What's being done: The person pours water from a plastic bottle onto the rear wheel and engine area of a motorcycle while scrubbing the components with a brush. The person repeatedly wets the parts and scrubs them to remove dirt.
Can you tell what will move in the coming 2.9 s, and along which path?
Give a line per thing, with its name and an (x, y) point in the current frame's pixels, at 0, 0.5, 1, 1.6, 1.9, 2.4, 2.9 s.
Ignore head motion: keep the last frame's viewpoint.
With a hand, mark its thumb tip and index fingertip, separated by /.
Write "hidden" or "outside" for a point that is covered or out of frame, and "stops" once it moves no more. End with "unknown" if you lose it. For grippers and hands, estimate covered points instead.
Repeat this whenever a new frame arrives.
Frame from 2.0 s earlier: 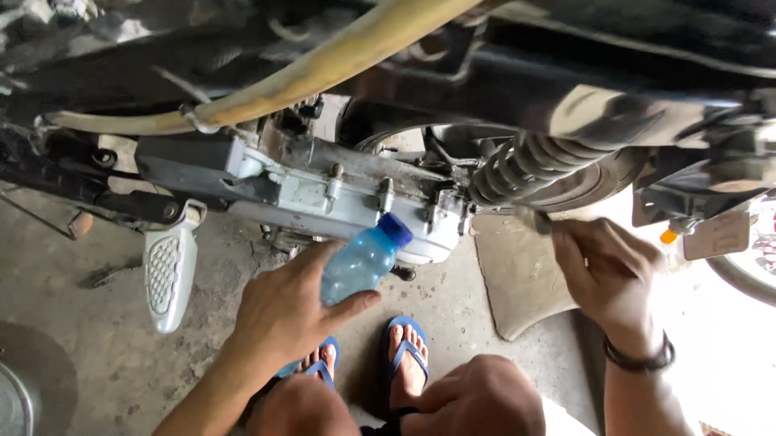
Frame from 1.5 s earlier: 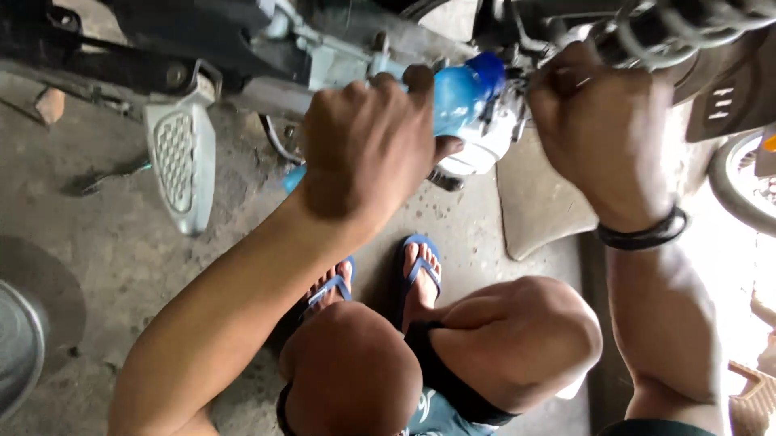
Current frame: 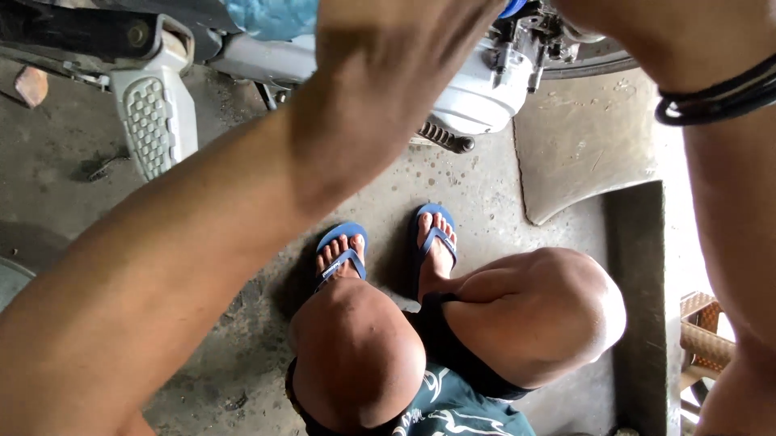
clear blue plastic bottle with blue cap: hidden hidden (260, 30) (309, 4) (315, 4) outside outside
paintbrush with orange-brown handle: hidden hidden (625, 2) outside outside (719, 102) hidden

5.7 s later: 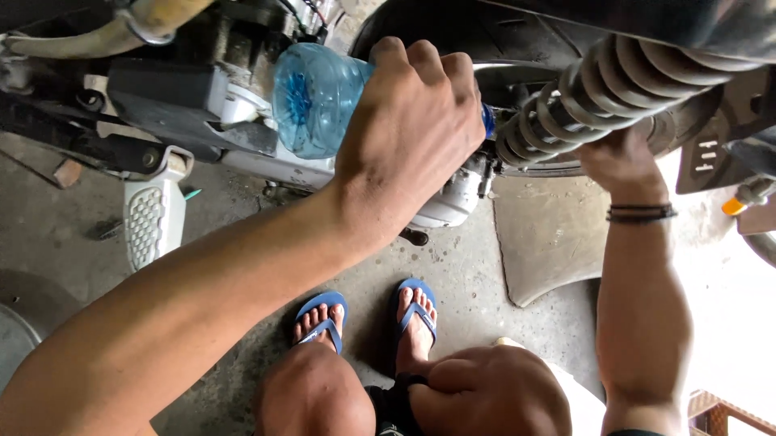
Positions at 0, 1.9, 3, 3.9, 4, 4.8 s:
clear blue plastic bottle with blue cap: (358, 107) (351, 93) (332, 101) (361, 99) (372, 100) (370, 96)
left hand: (426, 102)/(399, 109) (425, 87)/(391, 109) (368, 110)/(410, 59) (424, 100)/(445, 55) (436, 91)/(443, 61) (442, 90)/(431, 83)
right hand: (597, 108)/(576, 100) (581, 137)/(571, 130) (565, 128)/(562, 130) (549, 142)/(554, 146) (553, 142)/(559, 150) (563, 139)/(587, 151)

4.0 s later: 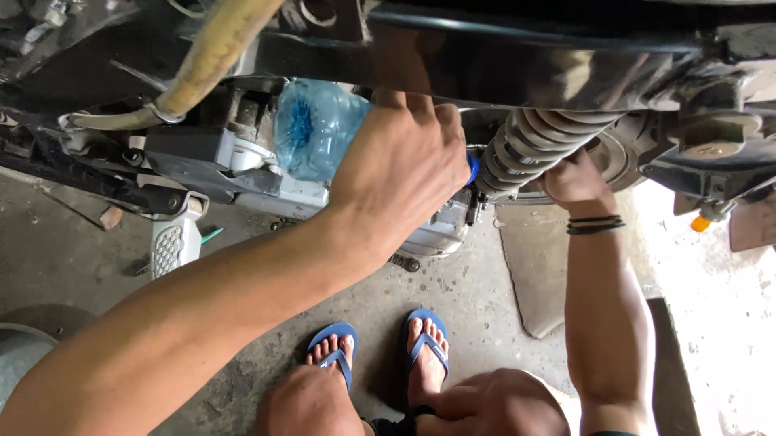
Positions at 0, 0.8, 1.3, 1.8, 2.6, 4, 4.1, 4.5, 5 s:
clear blue plastic bottle with blue cap: (354, 142) (351, 139) (285, 174) (255, 175) (265, 183) (298, 293) (305, 297) (315, 297) (308, 300)
paintbrush with orange-brown handle: hidden hidden (598, 237) (452, 189) (451, 177) (434, 202) (427, 184) (430, 187) (469, 187)
left hand: (409, 130)/(413, 106) (413, 130)/(402, 124) (330, 150)/(333, 165) (316, 158)/(311, 171) (310, 218)/(336, 114) (332, 319)/(292, 270) (335, 319)/(295, 270) (342, 319)/(306, 270) (334, 321)/(299, 272)
right hand: (543, 166)/(549, 174) (549, 164)/(571, 174) (601, 226)/(585, 232) (431, 210)/(429, 186) (418, 184)/(422, 171) (443, 217)/(424, 166) (438, 204)/(420, 154) (434, 203)/(423, 158) (438, 179)/(439, 168)

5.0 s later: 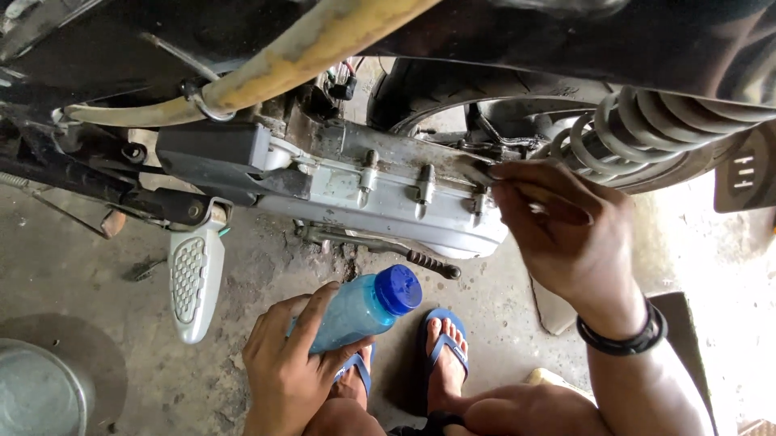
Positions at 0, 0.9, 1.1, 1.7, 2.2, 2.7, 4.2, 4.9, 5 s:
clear blue plastic bottle with blue cap: (339, 319) (340, 311) (333, 311) (334, 317) (359, 295) (382, 226) (468, 251) (477, 267) (483, 265)
paintbrush with orange-brown handle: (533, 197) (493, 204) (451, 174) (409, 125) (567, 229) (590, 261) (620, 238) (591, 243) (552, 265)
left hand: (368, 342)/(329, 288) (370, 333)/(328, 281) (363, 330)/(319, 280) (361, 333)/(319, 283) (385, 317)/(354, 254) (436, 250)/(449, 170) (494, 234)/(539, 187) (516, 245)/(529, 199) (524, 243)/(538, 197)
right hand: (495, 188)/(497, 175) (461, 200)/(474, 196) (425, 178)/(433, 182) (389, 122)/(400, 146) (546, 242)/(540, 221) (579, 270)/(582, 247) (614, 244)/(615, 230) (573, 253)/(583, 245) (557, 260)/(559, 249)

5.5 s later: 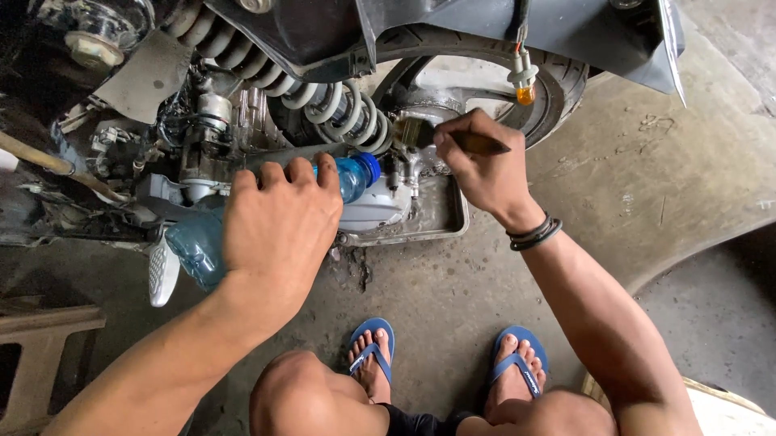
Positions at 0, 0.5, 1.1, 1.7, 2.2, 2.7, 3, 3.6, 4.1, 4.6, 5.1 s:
clear blue plastic bottle with blue cap: (273, 212) (280, 209) (297, 186) (317, 183) (315, 202) (307, 216) (295, 212) (279, 212) (282, 210) (285, 211) (306, 214)
paintbrush with orange-brown handle: (451, 138) (427, 117) (444, 111) (464, 115) (462, 133) (457, 153) (465, 194) (449, 184) (439, 187) (452, 183) (454, 195)
left hand: (304, 188)/(317, 157) (314, 180)/(328, 152) (381, 139)/(352, 136) (395, 143)/(374, 138) (382, 171)/(372, 160) (362, 189)/(355, 174) (352, 188)/(345, 171) (330, 177)/(333, 161) (333, 178)/(341, 163) (335, 176)/(344, 157) (354, 188)/(359, 169)
right hand: (436, 143)/(437, 141) (418, 112)/(427, 119) (436, 108)/(439, 109) (463, 113)/(482, 127) (462, 135)/(458, 133) (458, 153)/(454, 148) (451, 197)/(451, 188) (447, 190)/(446, 183) (438, 196)/(440, 194) (447, 194)/(449, 188) (448, 197)/(448, 192)

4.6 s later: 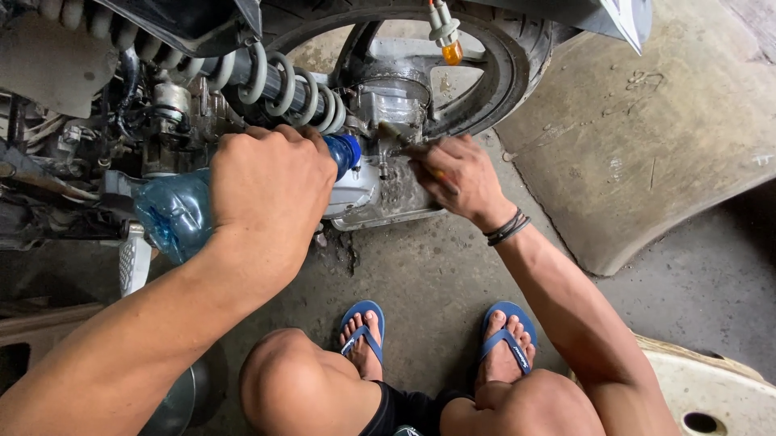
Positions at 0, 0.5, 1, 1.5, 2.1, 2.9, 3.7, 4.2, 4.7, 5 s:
clear blue plastic bottle with blue cap: (236, 196) (264, 198) (331, 258) (364, 266) (425, 247) (449, 228) (437, 248) (440, 241) (444, 237) (446, 230)
paintbrush with orange-brown handle: (418, 157) (424, 170) (442, 183) (414, 186) (416, 160) (424, 98) (437, 173) (445, 161) (447, 156) (454, 132)
left hand: (286, 156)/(296, 137) (313, 169)/(317, 148) (371, 261)/(342, 234) (377, 237)/(366, 255) (414, 204)/(434, 224) (408, 198)/(448, 195) (403, 216)/(442, 215) (406, 210)/(446, 211) (412, 208)/(450, 208) (417, 198)/(458, 199)
right hand: (414, 169)/(416, 162) (418, 173)/(418, 167) (436, 174)/(440, 179) (399, 177)/(395, 185) (414, 174)/(410, 176) (421, 87)/(420, 99) (427, 170)/(427, 169) (439, 159)/(434, 153) (439, 150)/(435, 142) (441, 137)/(438, 130)

